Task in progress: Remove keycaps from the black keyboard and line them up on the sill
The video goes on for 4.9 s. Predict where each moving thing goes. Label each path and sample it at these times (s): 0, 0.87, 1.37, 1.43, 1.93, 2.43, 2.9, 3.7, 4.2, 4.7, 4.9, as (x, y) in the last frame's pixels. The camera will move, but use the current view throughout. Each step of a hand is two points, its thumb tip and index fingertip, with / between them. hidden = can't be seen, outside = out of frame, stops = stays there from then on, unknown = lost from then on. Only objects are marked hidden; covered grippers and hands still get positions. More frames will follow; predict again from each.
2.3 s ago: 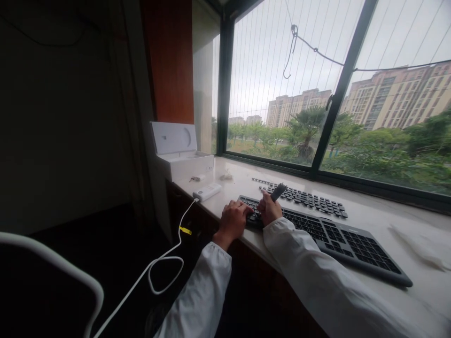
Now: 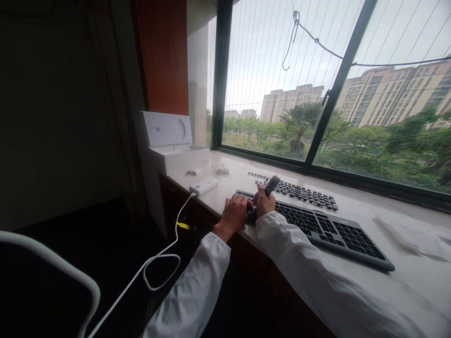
dark utility knife: (270, 188) (268, 186) (268, 187) (268, 187) (270, 188) (266, 188) (276, 189) (268, 185) (260, 188) (258, 190) (252, 192)

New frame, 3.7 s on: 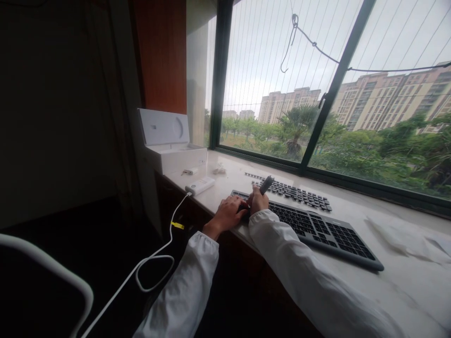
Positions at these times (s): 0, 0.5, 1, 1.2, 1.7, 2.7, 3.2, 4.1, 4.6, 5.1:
dark utility knife: (264, 187) (256, 190) (255, 191) (248, 193) (281, 184) (277, 246) (280, 237) (272, 243) stops
small black keycap: hidden hidden hidden hidden (239, 201) (263, 224) (267, 211) (253, 181) stops
left hand: (247, 212)/(248, 207) (247, 211)/(248, 209) (245, 211)/(249, 209) (246, 210)/(251, 208) (242, 203)/(245, 198) (264, 228)/(266, 225) (265, 212)/(268, 208) (251, 181)/(250, 180) (250, 182)/(251, 180) (253, 176)/(254, 174)
right hand: (254, 184)/(256, 194) (246, 187)/(247, 200) (246, 189)/(247, 201) (241, 191)/(243, 203) (266, 181)/(268, 196) (270, 230)/(266, 223) (274, 222)/(272, 218) (272, 225)/(270, 228) stops

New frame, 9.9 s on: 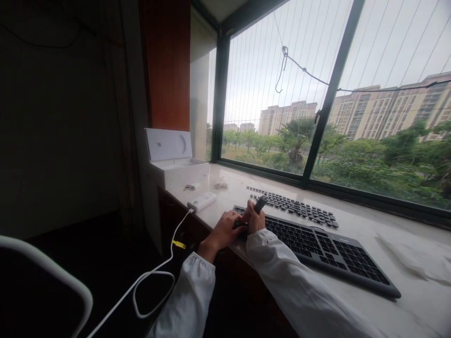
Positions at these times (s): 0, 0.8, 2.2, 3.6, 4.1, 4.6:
right hand: (249, 200)/(250, 215) (246, 203)/(248, 217) (254, 197)/(258, 210) (250, 198)/(254, 210) stops

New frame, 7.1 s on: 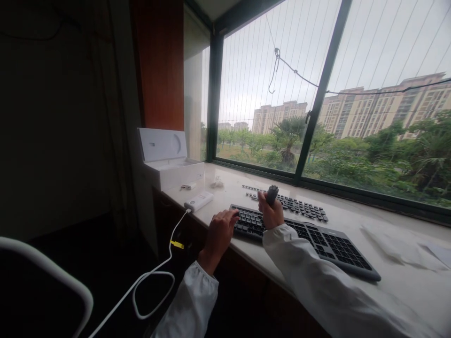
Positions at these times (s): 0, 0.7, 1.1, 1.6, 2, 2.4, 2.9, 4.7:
dark utility knife: (270, 231) (292, 261) (290, 270) (289, 268) (288, 267) (288, 266) (287, 266) hidden
small black keycap: (237, 213) (240, 205) (243, 192) (244, 192) (244, 192) (244, 192) (244, 192) hidden
left hand: (239, 217)/(240, 212) (242, 208)/(241, 205) (245, 194)/(243, 193) (246, 192)/(244, 192) (245, 193)/(244, 192) (245, 193)/(244, 192) (245, 193)/(243, 191) (227, 216)/(228, 218)

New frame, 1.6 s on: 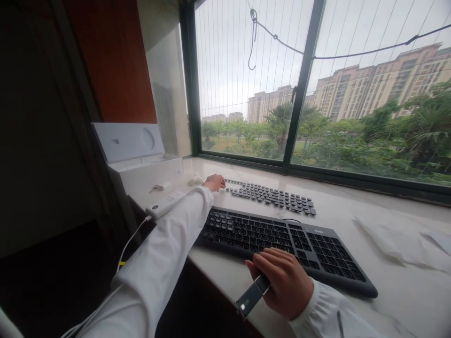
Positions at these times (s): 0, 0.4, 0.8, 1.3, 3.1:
left hand: (225, 188)/(224, 188) (225, 190)/(224, 188) (224, 189)/(224, 188) (224, 189)/(223, 187) (188, 224)/(192, 224)

